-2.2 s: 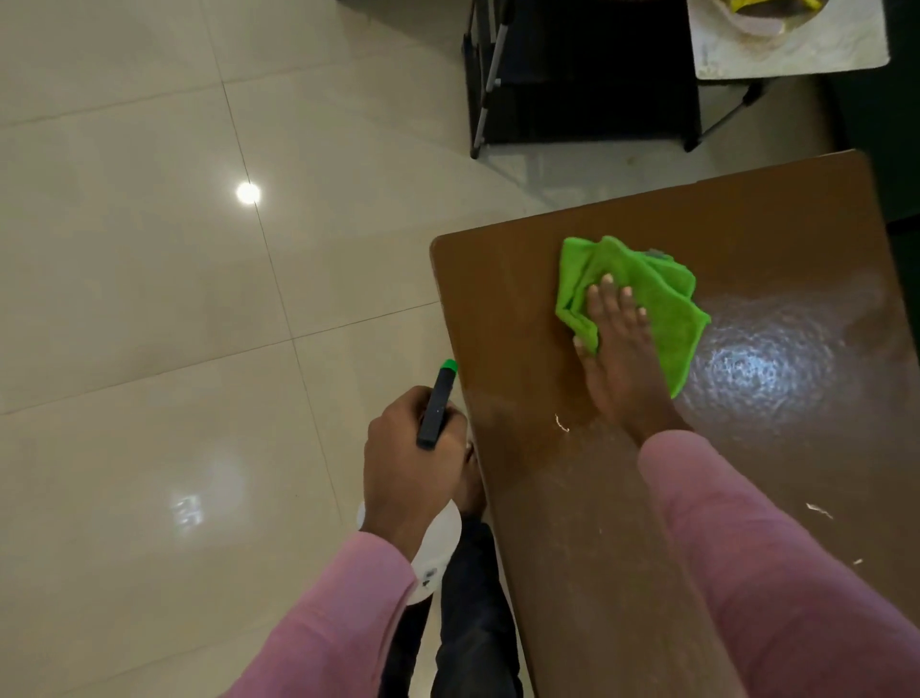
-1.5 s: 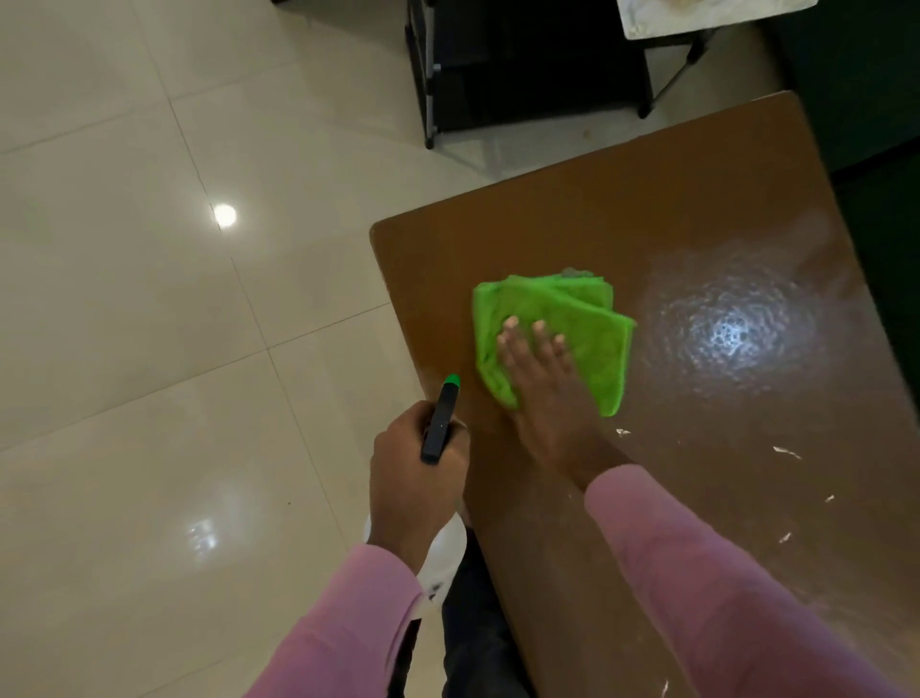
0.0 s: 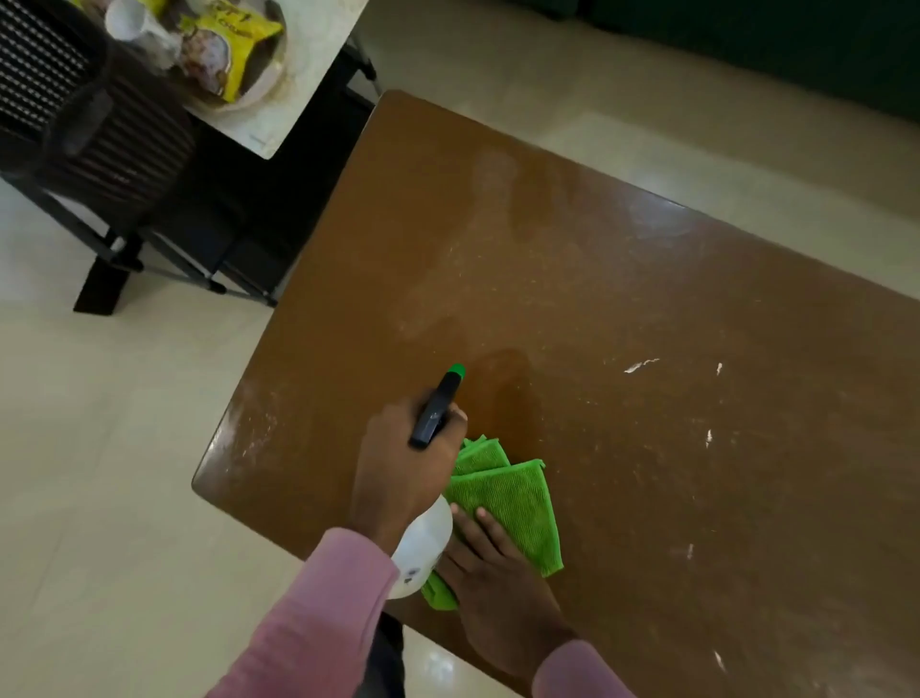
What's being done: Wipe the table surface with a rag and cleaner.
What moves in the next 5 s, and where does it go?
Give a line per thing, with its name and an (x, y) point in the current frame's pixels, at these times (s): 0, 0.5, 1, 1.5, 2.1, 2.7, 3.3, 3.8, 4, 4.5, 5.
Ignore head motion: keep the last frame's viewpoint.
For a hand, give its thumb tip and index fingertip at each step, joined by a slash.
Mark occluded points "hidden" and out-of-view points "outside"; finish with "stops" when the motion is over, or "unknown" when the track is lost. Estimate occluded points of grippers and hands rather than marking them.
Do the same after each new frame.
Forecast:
green microfiber cloth: (497, 515) (480, 519) (429, 349) (446, 296) (560, 259) (634, 244) (598, 277) (557, 352) (430, 361) (409, 447) (344, 516)
white spray bottle with black and green nozzle: (421, 439) (408, 375) (287, 332) (276, 333) (280, 336) (268, 346) (271, 348) (272, 379) (259, 375) (259, 394) (258, 404)
left hand: (455, 405)/(453, 433) (438, 364)/(408, 395) (328, 306)/(319, 325) (316, 304)/(307, 321) (328, 305)/(318, 323) (318, 307)/(321, 326) (322, 320)/(310, 335) (323, 353)/(317, 365) (316, 346)/(310, 356) (312, 369)/(308, 381) (304, 386)/(302, 392)
right hand: (456, 598)/(433, 555) (418, 578)/(431, 500) (370, 373)/(392, 312) (386, 317)/(412, 257) (511, 260)/(548, 219) (584, 218)/(636, 195) (536, 255)/(588, 234) (494, 335)/(546, 309) (379, 389)/(403, 333) (353, 470)/(377, 416) (280, 539)/(309, 486)

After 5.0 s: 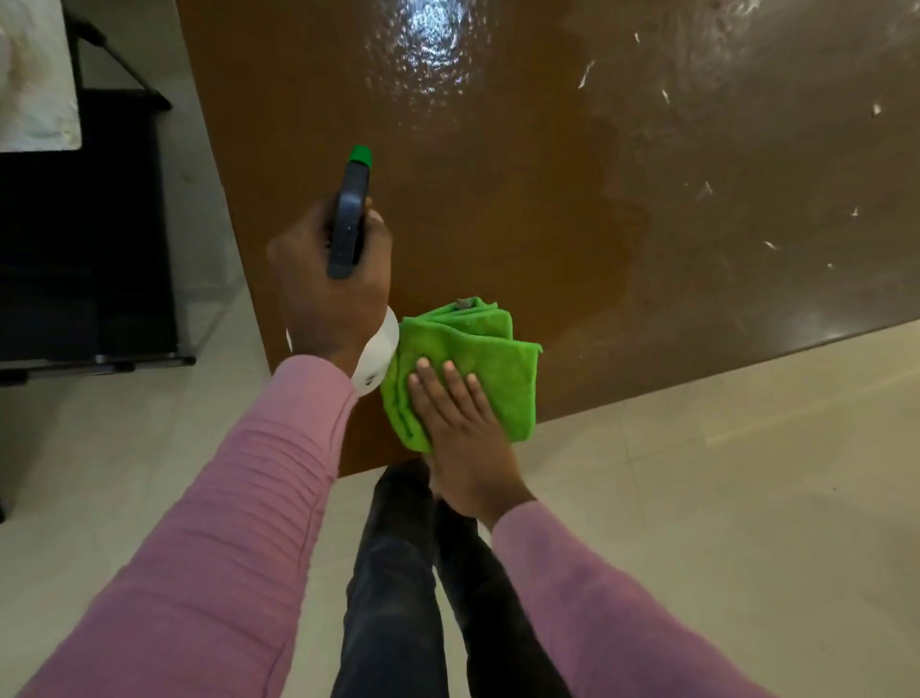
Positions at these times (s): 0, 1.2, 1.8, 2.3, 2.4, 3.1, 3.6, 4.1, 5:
green microfiber cloth: (463, 371) (576, 354) (595, 349) (599, 354) (591, 351) (590, 350) (643, 343) (698, 274) (718, 193)
white spray bottle with black and green nozzle: (341, 265) (370, 252) (555, 254) (642, 213) (630, 189) (588, 104) (633, 234) (581, 174) (552, 96)
left hand: (376, 203)/(375, 218) (416, 221)/(431, 198) (595, 237)/(583, 243) (670, 202)/(651, 220) (657, 175)/(643, 197) (616, 93)/(606, 107) (670, 228)/(648, 241) (616, 166)/(609, 181) (589, 78)/(575, 104)
right hand: (425, 440)/(414, 372) (538, 396)/(559, 332) (518, 378)/(558, 319) (521, 367)/(555, 320) (528, 365)/(553, 322) (527, 374)/(555, 322) (567, 373)/(609, 310) (628, 298)/(670, 240) (658, 204)/(695, 167)

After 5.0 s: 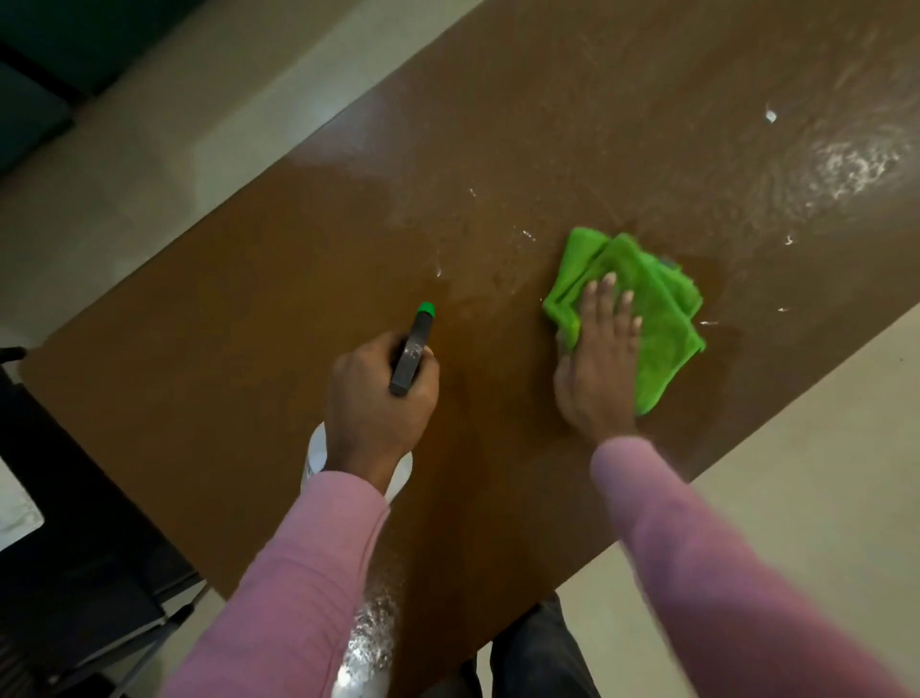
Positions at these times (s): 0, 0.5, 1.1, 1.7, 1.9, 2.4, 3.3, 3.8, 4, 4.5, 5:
green microfiber cloth: (627, 311) (552, 300) (548, 222) (526, 142) (421, 204) (336, 179) (489, 56) (618, 230) (559, 105) (712, 370) (695, 347)
white spray bottle with black and green nozzle: (401, 384) (392, 401) (373, 412) (367, 410) (361, 415) (347, 428) (403, 427) (488, 387) (516, 390) (516, 373) (536, 371)
left hand: (430, 344)/(428, 373) (414, 349)/(418, 367) (390, 349)/(398, 355) (378, 348)/(384, 361) (369, 351)/(374, 352) (349, 356)/(353, 347) (416, 351)/(426, 361) (496, 319)/(506, 336) (522, 319)/(531, 344) (530, 307)/(541, 329) (556, 305)/(567, 337)
right hand: (571, 341)/(593, 286) (510, 353)/(507, 283) (507, 273)/(506, 206) (480, 183)/(488, 123) (393, 272)/(366, 199) (318, 250)/(285, 184) (471, 119)/(456, 66) (617, 302)/(578, 250) (516, 164)/(493, 117) (722, 436)/(670, 388) (700, 422)/(663, 365)

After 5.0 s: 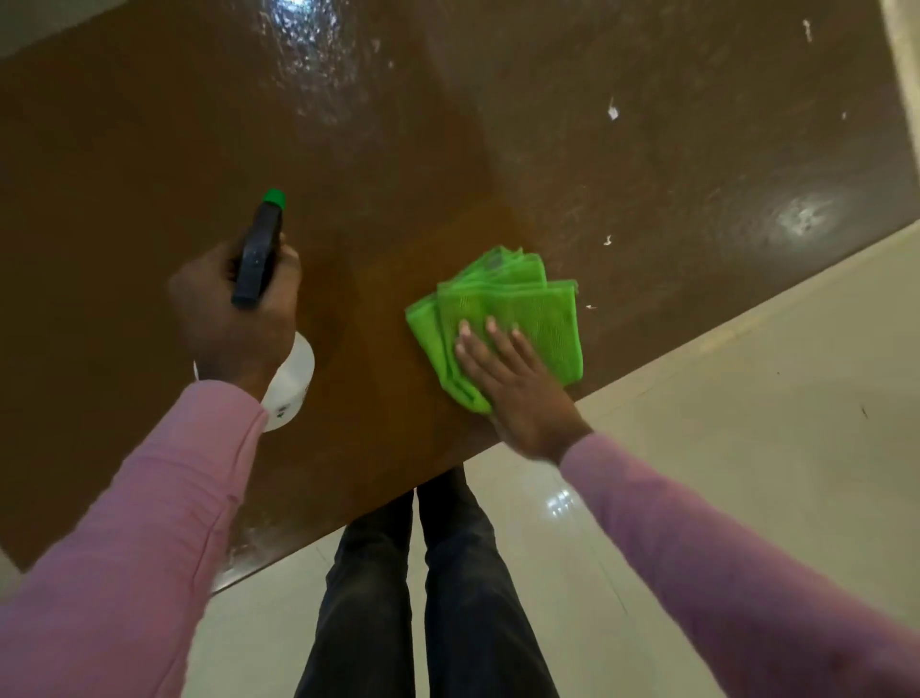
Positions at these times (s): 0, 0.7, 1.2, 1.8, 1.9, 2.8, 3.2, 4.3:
green microfiber cloth: (497, 325) (496, 383) (518, 396) (495, 386) (494, 388) (536, 363) (516, 379) (510, 359)
white spray bottle with black and green nozzle: (247, 295) (388, 326) (542, 346) (455, 220) (447, 201) (404, 249) (425, 323) (411, 324)
left hand: (286, 234)/(291, 268) (435, 316)/(428, 323) (555, 340)/(544, 350) (489, 212)/(468, 228) (483, 195)/(461, 204) (449, 221)/(439, 240) (462, 288)/(460, 302) (439, 282)/(440, 277)
right hand: (489, 398)/(463, 337) (465, 452)/(452, 384) (456, 458)/(447, 397) (457, 459)/(451, 387) (459, 462)/(451, 389) (513, 420)/(496, 358) (483, 444)/(476, 374) (452, 403)/(457, 338)

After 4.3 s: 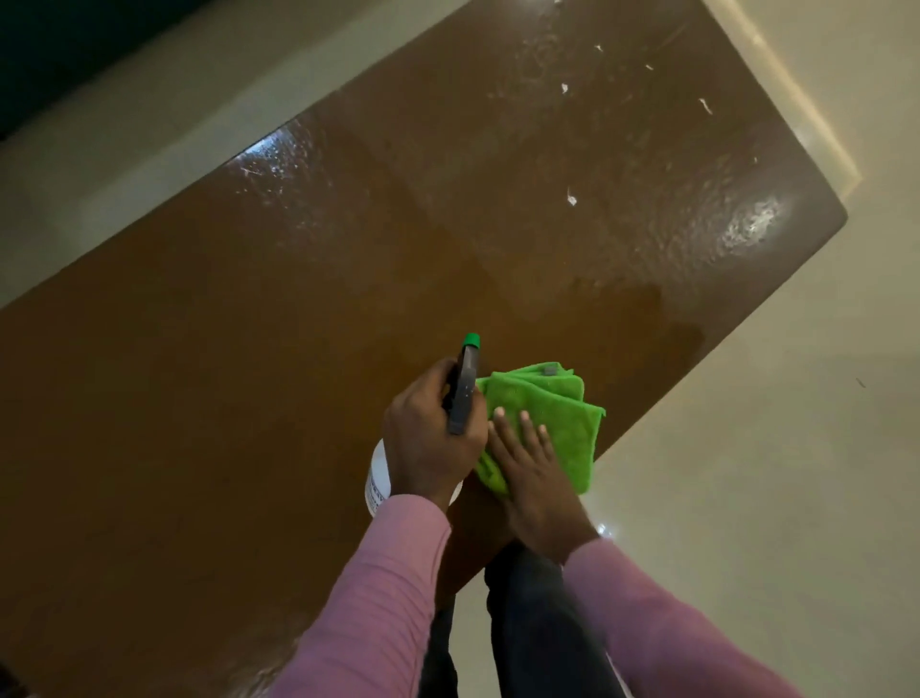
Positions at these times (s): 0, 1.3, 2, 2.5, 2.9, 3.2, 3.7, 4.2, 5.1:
green microfiber cloth: (540, 426) (585, 189) (475, 189) (413, 153) (440, 65) (387, 86) (416, 115) (502, 166) (547, 350)
white spray bottle with black and green nozzle: (457, 423) (428, 285) (406, 294) (409, 297) (403, 295) (380, 300) (376, 297) (366, 293) (379, 315)
left hand: (475, 382)/(472, 375) (445, 243)/(442, 264) (410, 251)/(407, 259) (407, 250)/(398, 250) (400, 241)/(395, 245) (380, 244)/(382, 251) (383, 241)/(390, 257) (383, 243)/(391, 263) (407, 268)/(408, 271)
right hand: (497, 479)/(489, 417) (541, 222)/(551, 175) (443, 248)/(432, 186) (380, 212)/(369, 153) (381, 96)/(394, 45) (382, 136)/(351, 79) (427, 177)/(386, 120) (499, 226)/(471, 169) (551, 408)/(519, 350)

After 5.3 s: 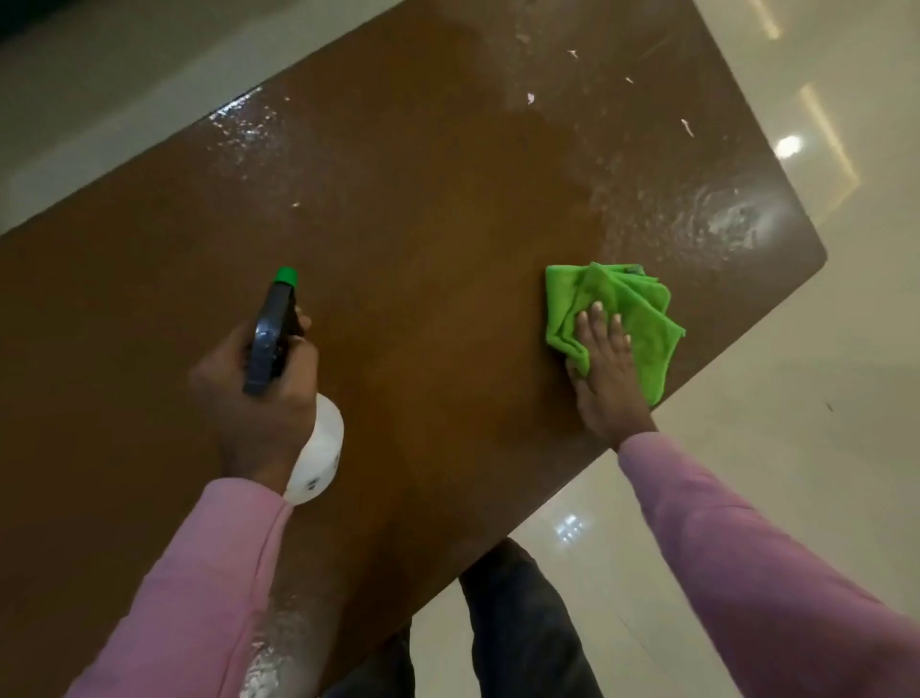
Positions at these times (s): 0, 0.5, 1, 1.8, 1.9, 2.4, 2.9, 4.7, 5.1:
green microfiber cloth: (614, 325) (643, 364) (667, 365) (641, 353) (612, 277) (637, 319) (472, 33) (683, 326) (686, 321)
white spray bottle with black and green nozzle: (259, 381) (326, 423) (377, 492) (544, 396) (551, 397) (532, 277) (538, 282) (727, 259) (772, 290)
left hand: (302, 333)/(307, 314) (368, 364)/(383, 368) (410, 428)/(422, 408) (546, 323)/(533, 308) (546, 322)/(527, 299) (514, 220)/(492, 189) (511, 220)/(472, 209) (760, 235)/(736, 227) (791, 275)/(762, 274)
right hand: (571, 360)/(583, 310) (602, 402)/(621, 351) (633, 406)/(647, 355) (626, 405)/(604, 351) (596, 327)/(570, 270) (654, 389)/(601, 341) (459, 111)/(433, 50) (664, 400)/(633, 344) (670, 414)/(666, 385)

